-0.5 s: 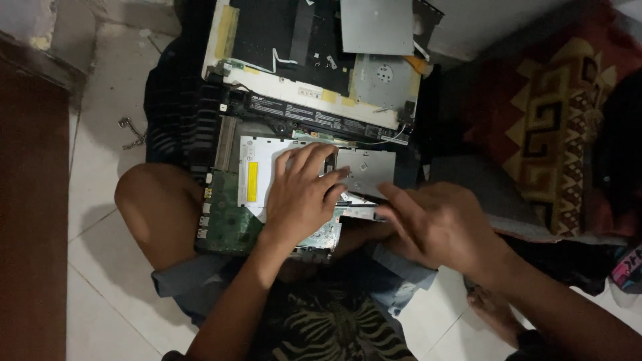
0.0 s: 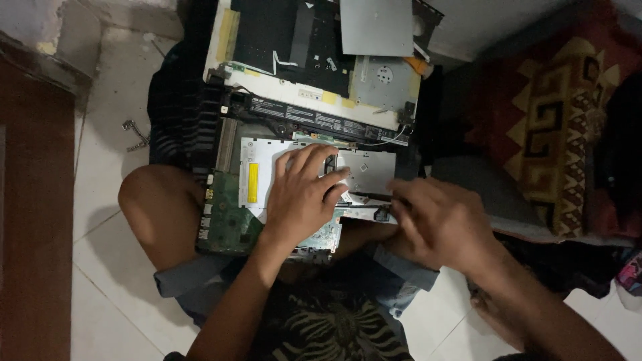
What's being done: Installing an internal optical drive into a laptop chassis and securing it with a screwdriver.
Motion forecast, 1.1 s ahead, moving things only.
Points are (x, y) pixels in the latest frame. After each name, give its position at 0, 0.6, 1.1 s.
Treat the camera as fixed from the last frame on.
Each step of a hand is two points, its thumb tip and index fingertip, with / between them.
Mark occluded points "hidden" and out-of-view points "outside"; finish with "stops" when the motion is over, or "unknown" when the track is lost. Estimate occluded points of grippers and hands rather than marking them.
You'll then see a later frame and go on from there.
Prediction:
black screwdriver: (386, 198) (399, 204) (397, 204)
right hand: (393, 208)/(387, 188) (420, 207)/(416, 197) (416, 205)/(410, 200)

